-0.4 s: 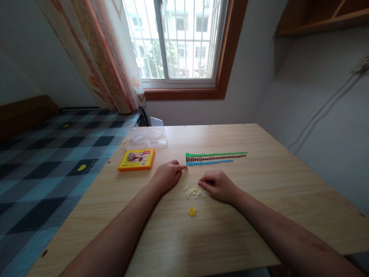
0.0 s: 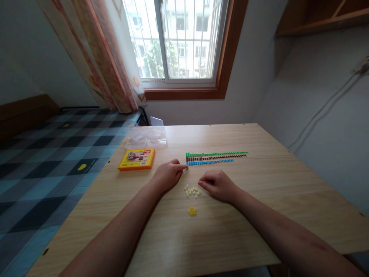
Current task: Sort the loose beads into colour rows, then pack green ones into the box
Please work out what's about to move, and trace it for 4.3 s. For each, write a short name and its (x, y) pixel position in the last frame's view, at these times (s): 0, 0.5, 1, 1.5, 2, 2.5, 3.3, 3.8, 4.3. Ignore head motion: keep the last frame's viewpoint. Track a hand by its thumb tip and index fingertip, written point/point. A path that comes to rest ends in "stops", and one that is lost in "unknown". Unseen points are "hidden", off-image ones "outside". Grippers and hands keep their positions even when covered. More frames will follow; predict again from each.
small cream bead: hidden hidden hidden hidden hidden hidden (195, 189) (198, 182) (199, 177)
left hand: (182, 170)/(188, 168) (181, 171)/(187, 166) (184, 182)/(190, 185) (184, 182)/(188, 184) (186, 182)/(188, 184) (185, 183)/(186, 185) (186, 183)/(186, 184) (184, 186)/(187, 188) (185, 173)/(185, 175)
right hand: (200, 183)/(200, 187) (200, 183)/(200, 186) (204, 185)/(199, 187) (204, 192)/(199, 192) (200, 191)/(194, 190) (199, 190)/(194, 189) (199, 189)/(195, 191) (202, 181)/(201, 183) (202, 176)/(199, 177)

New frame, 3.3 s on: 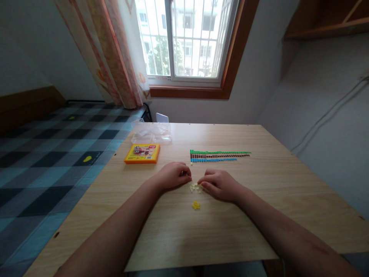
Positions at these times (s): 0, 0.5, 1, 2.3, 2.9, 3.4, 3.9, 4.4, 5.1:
small cream bead: (199, 185) (202, 178) (202, 173) (193, 165) stops
left hand: (190, 179)/(189, 179) (188, 181)/(191, 183) (189, 168)/(189, 170) (187, 165)/(193, 165) stops
right hand: (203, 185)/(199, 187) (205, 177)/(204, 180) (206, 173)/(203, 174) (197, 169)/(195, 170) (197, 167)/(193, 168) (197, 166)/(193, 166) (199, 163)/(196, 164) stops

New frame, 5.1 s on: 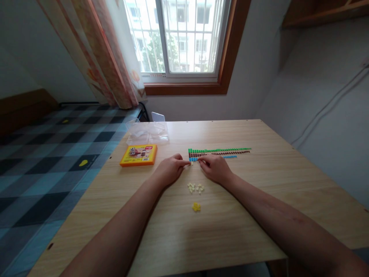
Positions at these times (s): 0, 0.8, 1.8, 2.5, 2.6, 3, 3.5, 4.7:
left hand: (184, 166)/(191, 164) (184, 166)/(191, 165) (184, 167)/(191, 165) (187, 169)/(182, 176) (186, 170)/(181, 177) (180, 173)/(179, 179) (187, 174)/(176, 184) (186, 182)/(189, 183)
right hand: (200, 162)/(196, 162) (201, 163)/(197, 162) (199, 170)/(195, 172) (199, 171)/(198, 173) (198, 171)/(203, 176) (200, 173)/(213, 179) (206, 169)/(216, 178) (204, 187)/(199, 189)

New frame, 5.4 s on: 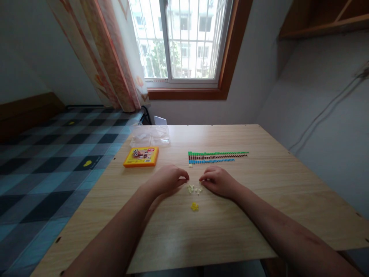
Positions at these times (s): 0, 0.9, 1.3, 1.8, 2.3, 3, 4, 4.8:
small cream bead: hidden hidden hidden (188, 186) (189, 186) (184, 177) (185, 176) (183, 173)
left hand: (185, 180)/(187, 182) (183, 182)/(186, 184) (184, 185)/(185, 186) (185, 187)/(187, 185) (185, 186)/(187, 187) (182, 180)/(182, 183) (184, 177)/(184, 178) (181, 174)/(182, 176)

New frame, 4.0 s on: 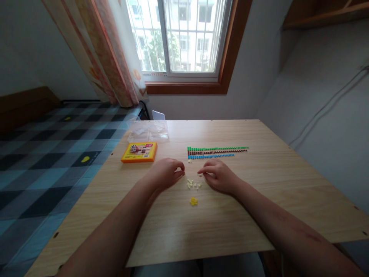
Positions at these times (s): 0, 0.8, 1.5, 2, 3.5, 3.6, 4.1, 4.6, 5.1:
small cream bead: (184, 172) (182, 169) (189, 178) (193, 168) (193, 163) stops
left hand: (182, 172)/(183, 173) (180, 169)/(181, 171) (188, 178)/(181, 181) (192, 169)/(187, 174) (185, 171)/(192, 172) stops
right hand: (205, 173)/(198, 176) (208, 173)/(199, 176) (207, 174)/(198, 177) (204, 172)/(195, 174) (198, 165)/(195, 166) (198, 165)/(195, 166) (199, 165)/(193, 164) stops

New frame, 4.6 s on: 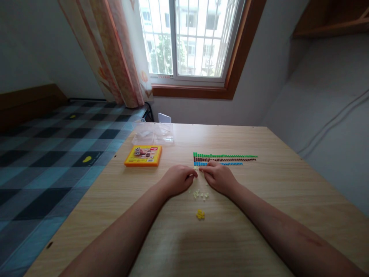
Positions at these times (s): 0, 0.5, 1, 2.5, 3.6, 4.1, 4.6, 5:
small cream bead: hidden hidden hidden (206, 180) (200, 170) stops
left hand: (191, 177)/(197, 179) (191, 178)/(197, 179) (192, 178)/(197, 179) (188, 188)/(187, 189) (185, 187)/(189, 190) stops
right hand: (204, 172)/(199, 171) (204, 172)/(198, 170) (204, 171)/(198, 171) (210, 181)/(207, 184) (204, 171)/(199, 169) stops

